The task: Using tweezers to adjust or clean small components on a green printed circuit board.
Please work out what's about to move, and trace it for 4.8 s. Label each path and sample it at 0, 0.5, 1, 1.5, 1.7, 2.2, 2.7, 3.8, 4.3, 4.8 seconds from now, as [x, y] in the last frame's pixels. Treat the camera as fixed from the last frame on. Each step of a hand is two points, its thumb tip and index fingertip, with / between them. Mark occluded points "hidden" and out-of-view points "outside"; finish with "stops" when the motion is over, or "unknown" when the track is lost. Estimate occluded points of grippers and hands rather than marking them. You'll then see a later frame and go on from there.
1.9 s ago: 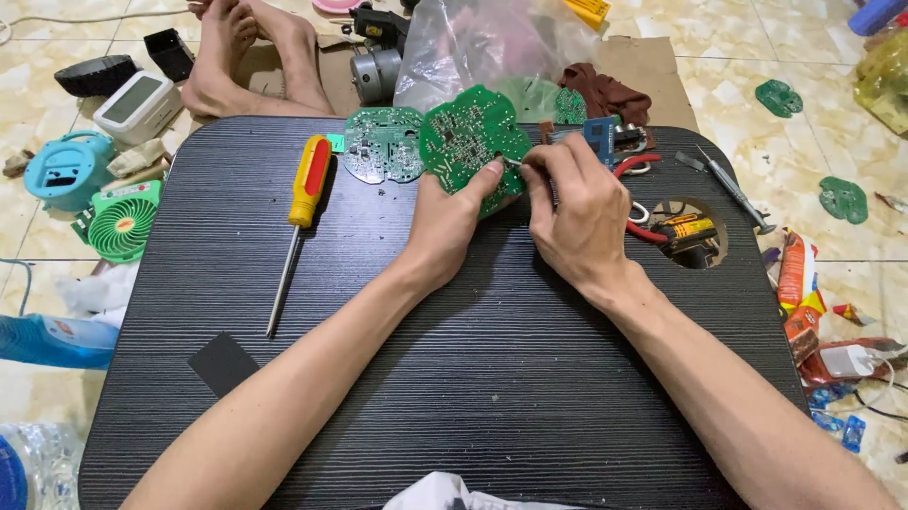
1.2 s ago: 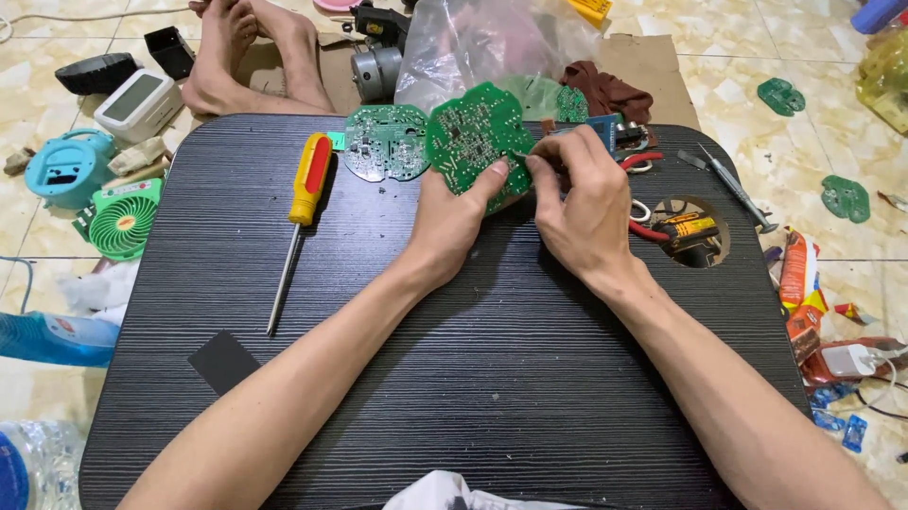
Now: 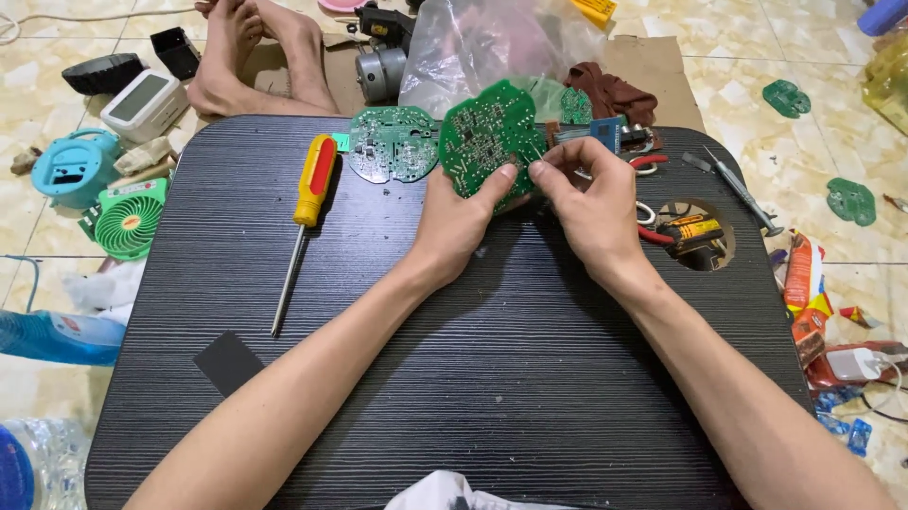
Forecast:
green circuit board: [491, 142] [496, 139] [501, 148] [504, 152] [508, 158] [514, 164] [500, 148] [499, 137] stops
metal tweezers: [570, 171] [549, 165] [554, 161] [560, 164] [559, 169] [559, 174] [559, 153] [540, 175] stops
left hand: [516, 165]/[514, 147] [514, 165]/[512, 144] [518, 168]/[526, 165] [530, 172]/[530, 169] [525, 183]/[519, 178] [529, 191]/[526, 197] [519, 176]/[519, 164] [499, 143]/[512, 157] [511, 149]/[514, 170] [504, 150]/[512, 162]
right hand: [537, 168]/[545, 165] [541, 160]/[544, 167] [538, 171]/[553, 166] [551, 175]/[564, 167] [554, 179]/[566, 172] [557, 184]/[563, 177] [542, 163]/[558, 166] [533, 175]/[541, 170] [534, 177]/[539, 177] [518, 199]/[526, 202]

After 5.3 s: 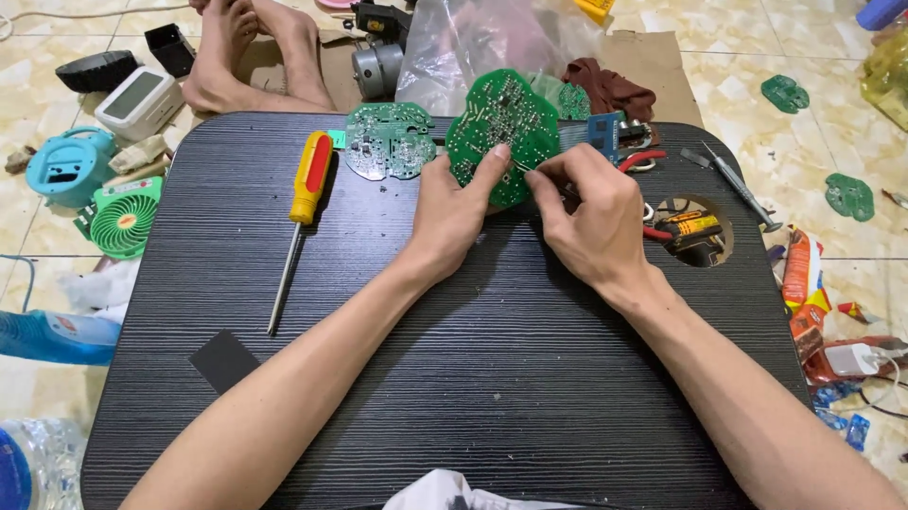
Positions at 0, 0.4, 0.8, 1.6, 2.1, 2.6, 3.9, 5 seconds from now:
left hand: [507, 146]/[513, 157] [504, 150]/[512, 162] [509, 156]/[514, 172] [512, 156]/[514, 175] [502, 153]/[509, 176] [505, 152]/[513, 175] [506, 153]/[515, 174] [509, 158]/[510, 185]

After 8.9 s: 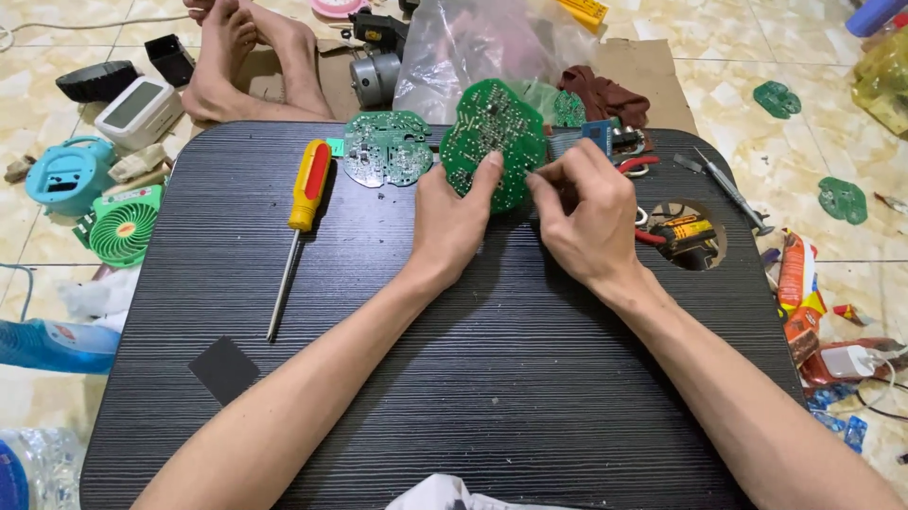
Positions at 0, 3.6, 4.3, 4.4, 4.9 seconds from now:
green circuit board: [492, 144] [494, 160] stops
metal tweezers: [536, 176] [545, 214] stops
left hand: [504, 152]/[505, 188] [504, 177]/[495, 163] stops

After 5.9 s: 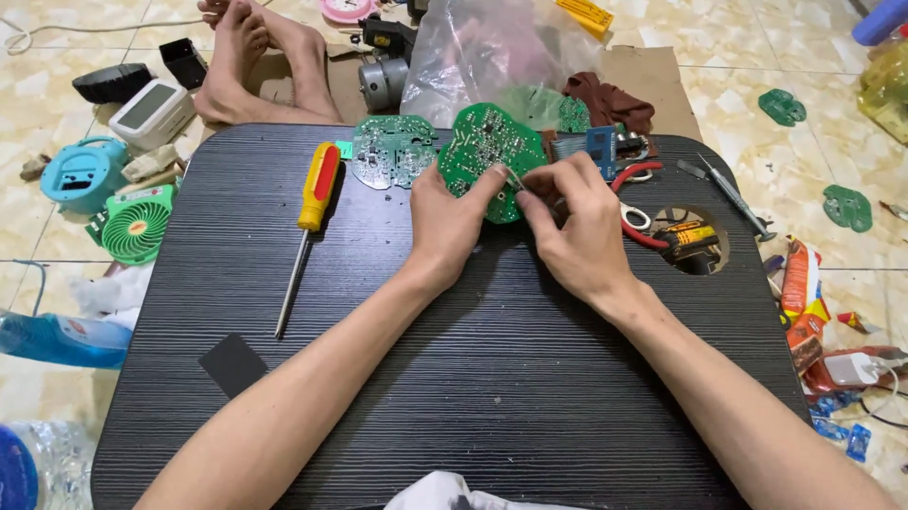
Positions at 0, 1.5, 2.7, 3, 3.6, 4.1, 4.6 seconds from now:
metal tweezers: [522, 188] [537, 184] [557, 203] [540, 188] stops
left hand: [510, 169]/[495, 177] [520, 179]/[506, 168] [522, 187]/[512, 175] [523, 182]/[514, 165] [526, 179]/[517, 164] [525, 188]/[522, 181] [523, 182]/[513, 170]
right hand: [522, 193]/[526, 182] [534, 181]/[544, 192] [532, 189]/[542, 214] [540, 186]/[549, 196] [541, 182]/[549, 193] [539, 188]/[546, 202] [538, 190]/[544, 196]

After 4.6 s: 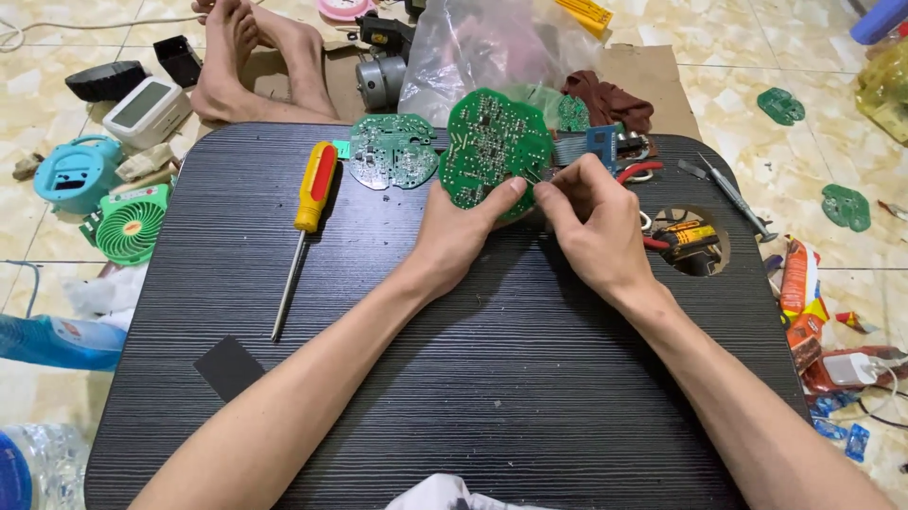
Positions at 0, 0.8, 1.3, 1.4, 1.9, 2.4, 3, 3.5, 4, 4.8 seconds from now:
green circuit board: [495, 152] [500, 148] [503, 156] [504, 156] [510, 156] [509, 159] [503, 149] [499, 145] [496, 150] [512, 163]
metal tweezers: [545, 180] [551, 206] [556, 184] [556, 184] [559, 187] [557, 190] [555, 187] [554, 180] [551, 184] [560, 197]
left hand: [527, 178]/[517, 166] [529, 179]/[521, 176] [534, 182]/[530, 183] [534, 182]/[528, 182] [535, 185]/[526, 186] [532, 193]/[525, 196] [531, 175]/[511, 175] [537, 167]/[501, 165] [546, 179]/[524, 178] [549, 198]/[526, 200]
right hand: [541, 186]/[548, 193] [538, 176]/[550, 198] [536, 184]/[558, 204] [536, 185]/[559, 204] [540, 192]/[564, 208] [536, 201]/[562, 212] [533, 180]/[556, 203] [533, 183]/[551, 205] [540, 190]/[556, 195] [548, 206]/[564, 204]

